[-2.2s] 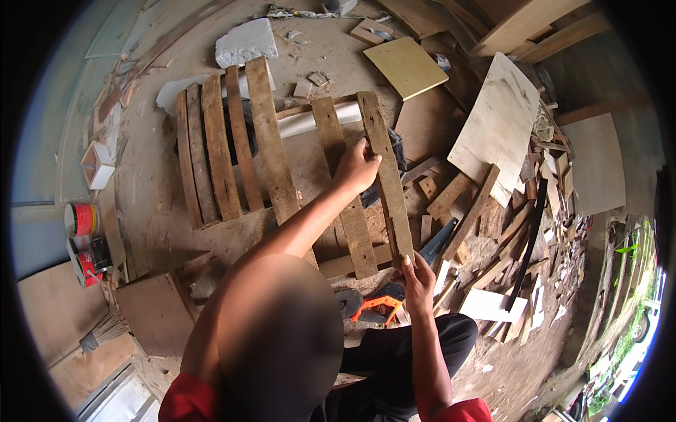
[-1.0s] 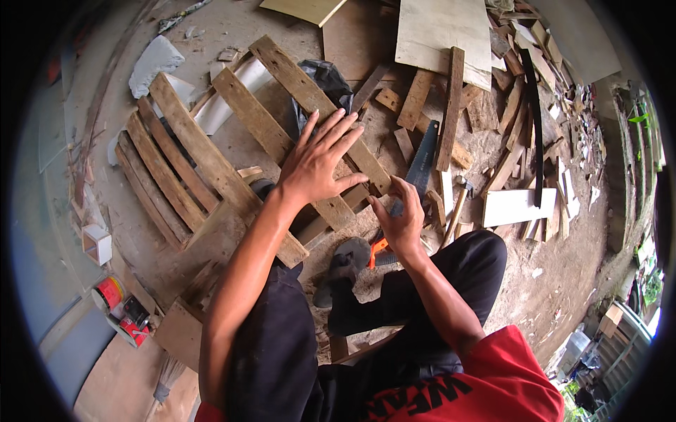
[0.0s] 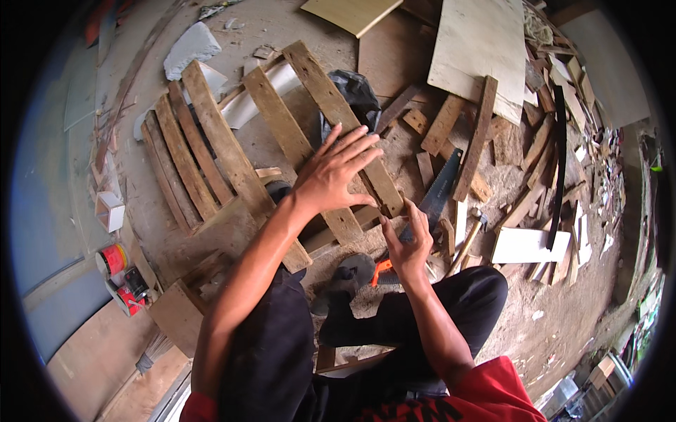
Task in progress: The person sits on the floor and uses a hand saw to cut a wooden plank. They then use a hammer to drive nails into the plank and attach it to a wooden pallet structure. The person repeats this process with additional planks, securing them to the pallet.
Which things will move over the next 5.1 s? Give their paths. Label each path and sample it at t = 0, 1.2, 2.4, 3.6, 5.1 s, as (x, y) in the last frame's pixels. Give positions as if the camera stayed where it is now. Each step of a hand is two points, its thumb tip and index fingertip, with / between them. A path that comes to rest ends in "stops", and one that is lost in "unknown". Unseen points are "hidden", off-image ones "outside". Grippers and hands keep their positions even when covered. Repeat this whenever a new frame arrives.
wooden plank with nail holes: (344, 121) (344, 122) (349, 121) (345, 124) (305, 135)
black plastic bag: (354, 99) (354, 99) (354, 99) (354, 99) (223, 198)
left hand: (373, 203)/(380, 149) (371, 198)/(381, 146) (371, 195)/(381, 144) (369, 197)/(377, 144) (206, 138)/(256, 118)
right hand: (385, 221)/(405, 201) (384, 211)/(407, 203) (463, 202)/(462, 210) (416, 159)/(415, 155) (376, 238)/(366, 217)

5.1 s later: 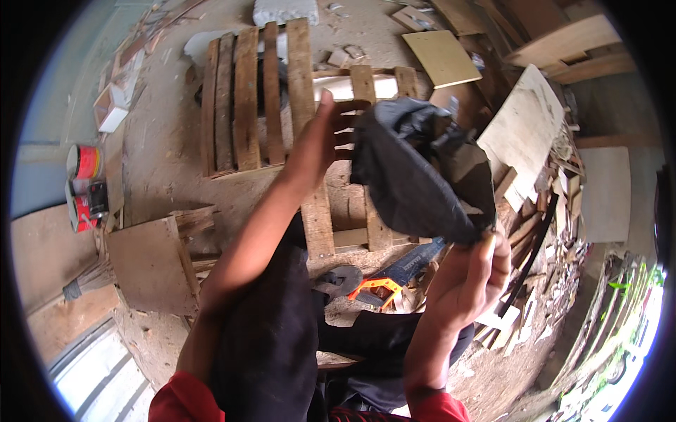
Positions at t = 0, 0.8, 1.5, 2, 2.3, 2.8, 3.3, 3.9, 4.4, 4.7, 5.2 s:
black plastic bag: (420, 169) (316, 185) (313, 195) (306, 186) (285, 142) (292, 143) (292, 144) (293, 144) (302, 164) stops
small metal nail: hidden hidden hidden hidden hidden hidden hidden hidden (353, 165) (552, 278) (520, 294)
left hand: (333, 97)/(365, 108) (305, 206)/(312, 180) (278, 204)/(287, 176) (262, 185)/(272, 168) (245, 147)/(253, 130) (256, 166)/(258, 150) (252, 160)/(257, 143) (256, 160)/(257, 143) (298, 145)/(316, 122) (550, 295)/(560, 263) (518, 298)/(518, 287)
right hand: (484, 246)/(481, 231) (332, 212)/(333, 198) (314, 229)/(334, 183) (324, 199)/(330, 178) (312, 160)/(317, 139) (289, 159)/(277, 148) (290, 163)/(281, 155) (288, 159)/(283, 150) (368, 174)/(358, 169) (551, 283)/(539, 271) (490, 272)/(488, 270)

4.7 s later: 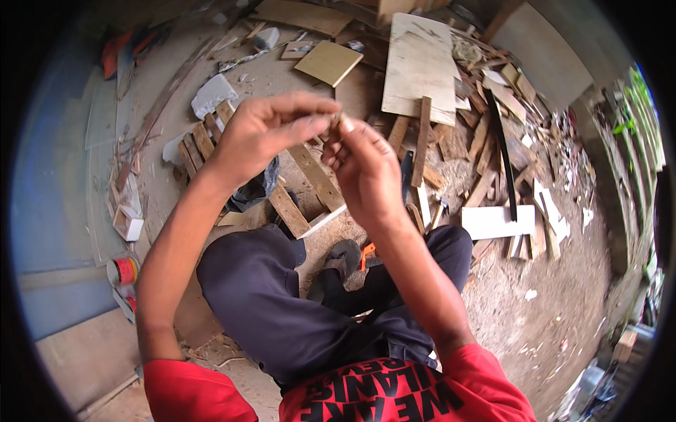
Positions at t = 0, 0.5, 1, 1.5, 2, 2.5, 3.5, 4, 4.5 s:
claw hammer with wooden handle: (438, 212) (430, 213) (428, 213) (444, 207) (417, 242) (404, 237) (379, 197) stops
small metal nail: (336, 119) (427, 162) (315, 224) (347, 185) (360, 175) hidden hidden hidden hidden
left hand: (317, 125)/(331, 110) (423, 164)/(422, 159) (326, 203)/(324, 200) (347, 185)/(345, 184) (363, 176)/(361, 171) (360, 178)/(360, 173) (365, 184)/(364, 178) stops
right hand: (348, 122)/(332, 124) (446, 181)/(448, 181) (425, 212)/(427, 212) (441, 197)/(441, 201) (412, 239)/(411, 237) (399, 237)/(400, 233) (379, 216)/(387, 193) stops

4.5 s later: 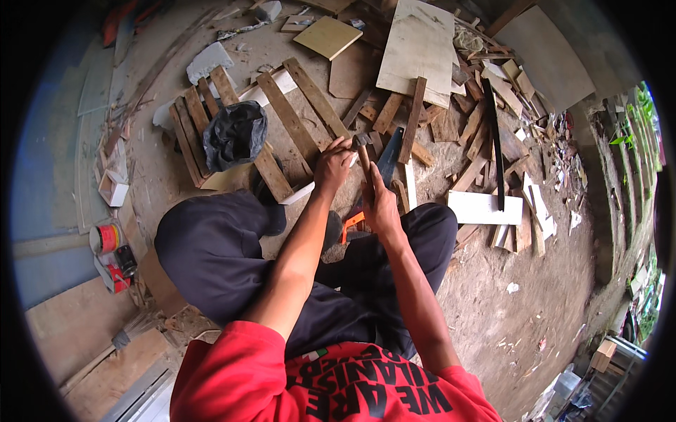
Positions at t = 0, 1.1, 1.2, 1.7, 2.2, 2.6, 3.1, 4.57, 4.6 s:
wooden plank with nail holes: (318, 100) (316, 113) stops
claw hammer with wooden handle: (365, 166) (390, 164) (390, 164) (391, 164) (390, 164) (382, 158) (364, 154) (367, 161) (366, 160)
left hand: (351, 154)/(351, 151) (325, 111)/(296, 95) stops
right hand: (365, 187)/(376, 165) (378, 172)/(394, 167) (379, 171)/(395, 167) (378, 171)/(394, 167) (377, 172)/(393, 167) (369, 167)/(384, 160) (354, 171)/(367, 153) (358, 173)/(371, 158) (356, 173)/(370, 158)

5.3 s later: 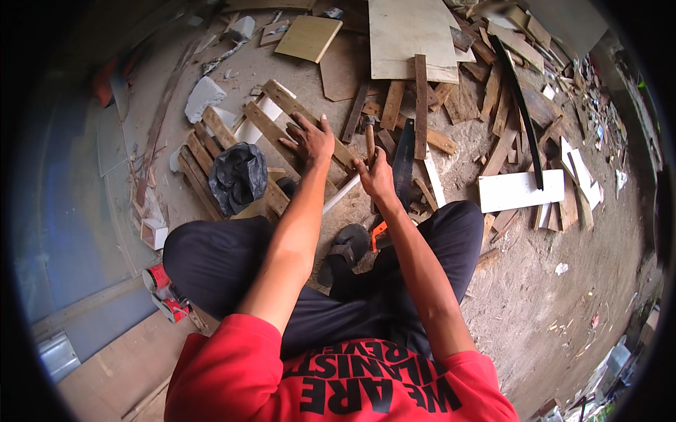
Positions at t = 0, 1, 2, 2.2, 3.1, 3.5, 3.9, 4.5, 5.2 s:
claw hammer with wooden handle: (371, 146) (383, 182) (380, 188) (378, 186) (384, 188) (376, 187) (381, 185) (381, 189) (381, 196)
left hand: (324, 118)/(291, 114) (343, 142)/(328, 124) (343, 142)/(328, 124) (342, 141)/(327, 123) (345, 150)/(328, 123) (353, 166)/(342, 129) (357, 164)/(342, 130) (359, 166)/(350, 133) (359, 177)/(351, 153)
right hand: (355, 160)/(373, 148) (378, 203)/(386, 203) (377, 208)/(380, 203) (379, 204)/(383, 200) (386, 209)/(386, 201) (379, 201)/(379, 197) (384, 200)/(384, 194) (382, 204)/(384, 197) (381, 211)/(382, 203)

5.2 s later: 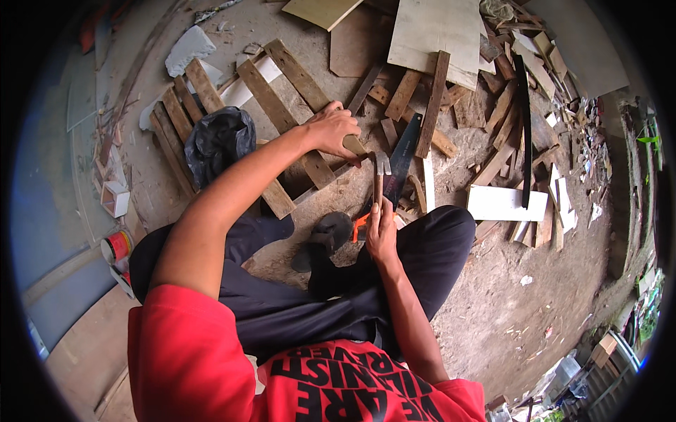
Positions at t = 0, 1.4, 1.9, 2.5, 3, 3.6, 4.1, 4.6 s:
claw hammer with wooden handle: (378, 190) (378, 195) (370, 194) (397, 195) (387, 195) (373, 198) (377, 199) (394, 201)
left hand: (356, 165)/(350, 136) (357, 158)/(352, 136) (357, 159)/(353, 137) (360, 162)/(354, 136) (359, 162)/(353, 137) (357, 157)/(353, 138) (356, 160)/(352, 138) (366, 133)/(354, 134)
right hand: (376, 206)/(377, 197) (373, 215)/(372, 207) (369, 216)/(369, 209) (385, 220)/(387, 211) (381, 220)/(381, 216) (372, 222)/(377, 225) (374, 221)/(378, 222) (383, 229)/(383, 224)

